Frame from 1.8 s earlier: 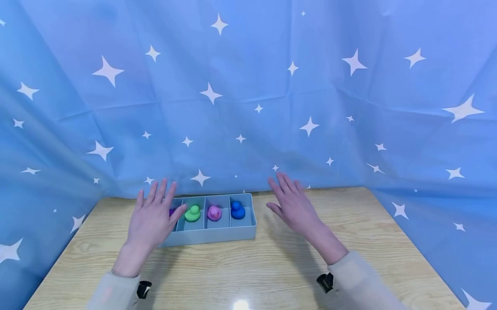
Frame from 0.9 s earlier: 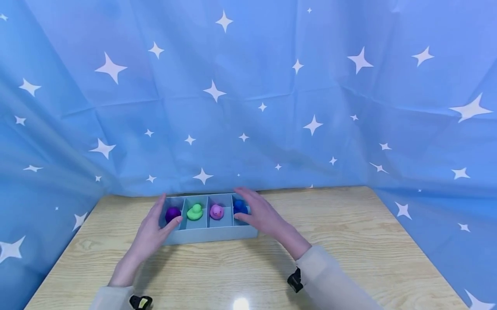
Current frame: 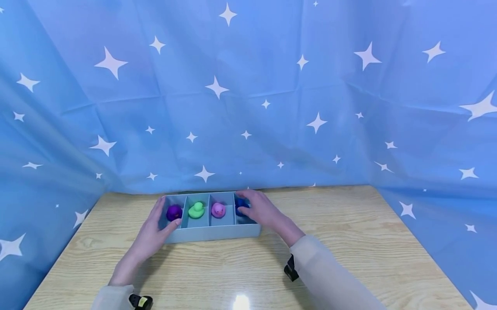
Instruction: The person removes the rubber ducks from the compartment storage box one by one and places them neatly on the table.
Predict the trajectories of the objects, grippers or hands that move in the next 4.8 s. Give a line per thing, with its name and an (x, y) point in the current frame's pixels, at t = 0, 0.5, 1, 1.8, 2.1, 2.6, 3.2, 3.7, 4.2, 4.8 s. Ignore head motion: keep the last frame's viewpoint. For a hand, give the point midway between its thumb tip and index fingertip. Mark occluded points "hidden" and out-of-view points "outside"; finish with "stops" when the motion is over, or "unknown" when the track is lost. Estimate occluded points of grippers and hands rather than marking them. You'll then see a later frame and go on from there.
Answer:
blue rubber duck: (242, 207) (242, 207) (241, 208) (242, 214) (242, 214) (245, 207) (255, 204) (276, 204) (277, 211) (273, 213)
right hand: (243, 202) (243, 202) (242, 204) (246, 209) (245, 209) (248, 205) (259, 202) (279, 201) (281, 210) (278, 210)

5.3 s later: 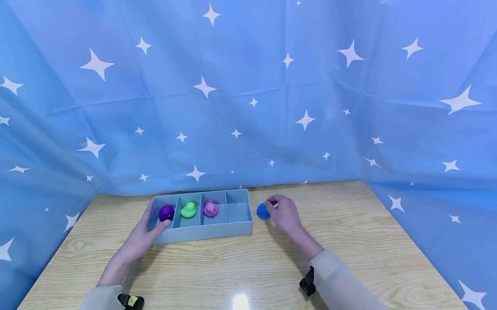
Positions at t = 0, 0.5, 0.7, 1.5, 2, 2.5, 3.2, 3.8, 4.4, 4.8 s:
right hand: (272, 203) (264, 191) (254, 192) (217, 204) (213, 204) (212, 206) (212, 209) stops

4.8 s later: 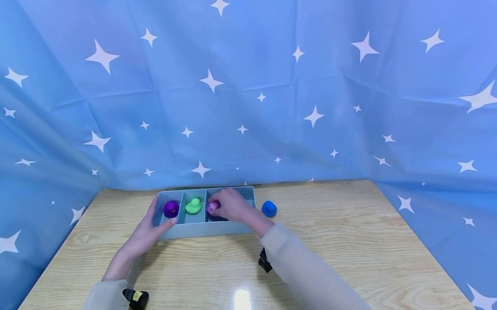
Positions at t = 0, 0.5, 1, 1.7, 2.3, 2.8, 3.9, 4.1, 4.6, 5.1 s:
pink rubber duck: (214, 208) (221, 200) (243, 202) (276, 198) (287, 205) stops
right hand: (215, 208) (224, 202) (246, 204) (281, 200) (293, 206) (293, 210) (293, 208) (292, 208) (286, 194) (264, 193)

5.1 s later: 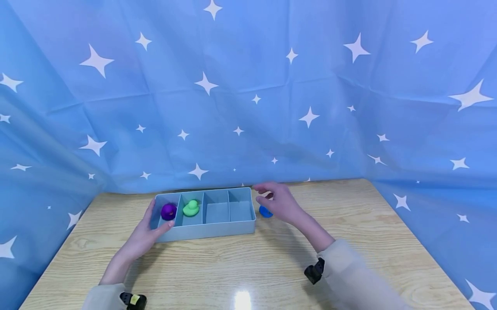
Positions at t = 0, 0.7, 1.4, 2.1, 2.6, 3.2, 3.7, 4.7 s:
right hand: (261, 194) (228, 201) (204, 208) (193, 215) (192, 211) (191, 205) (193, 203) (195, 212)

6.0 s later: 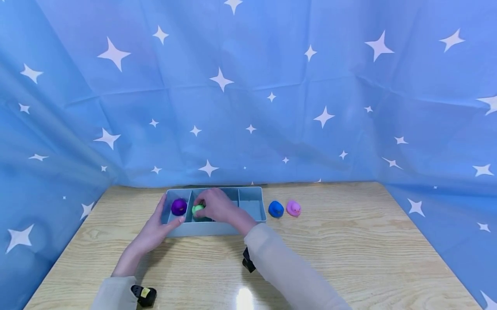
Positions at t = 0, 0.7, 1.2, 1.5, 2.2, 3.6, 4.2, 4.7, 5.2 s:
green rubber duck: (199, 210) (212, 201) (239, 195) (250, 196) (264, 198) (295, 201) (308, 203) (313, 207) (313, 209)
right hand: (199, 212) (215, 203) (241, 197) (252, 198) (267, 200) (299, 203) (313, 204) (320, 207) (319, 210)

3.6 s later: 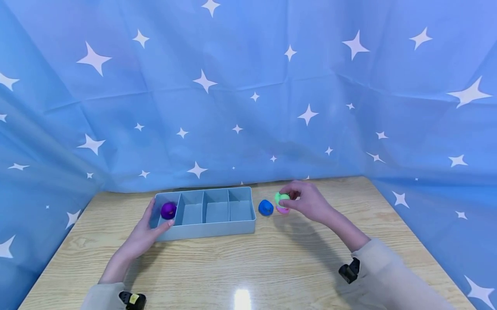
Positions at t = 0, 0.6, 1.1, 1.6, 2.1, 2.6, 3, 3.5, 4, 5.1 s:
green rubber duck: (282, 199) (295, 200) (301, 204) (302, 206) (301, 206) (302, 206) (301, 206) (302, 206) (301, 206) (299, 209)
right hand: (286, 200) (300, 201) (308, 203) (307, 206) (307, 205) (307, 205) (307, 205) (307, 205) (307, 205) (296, 193)

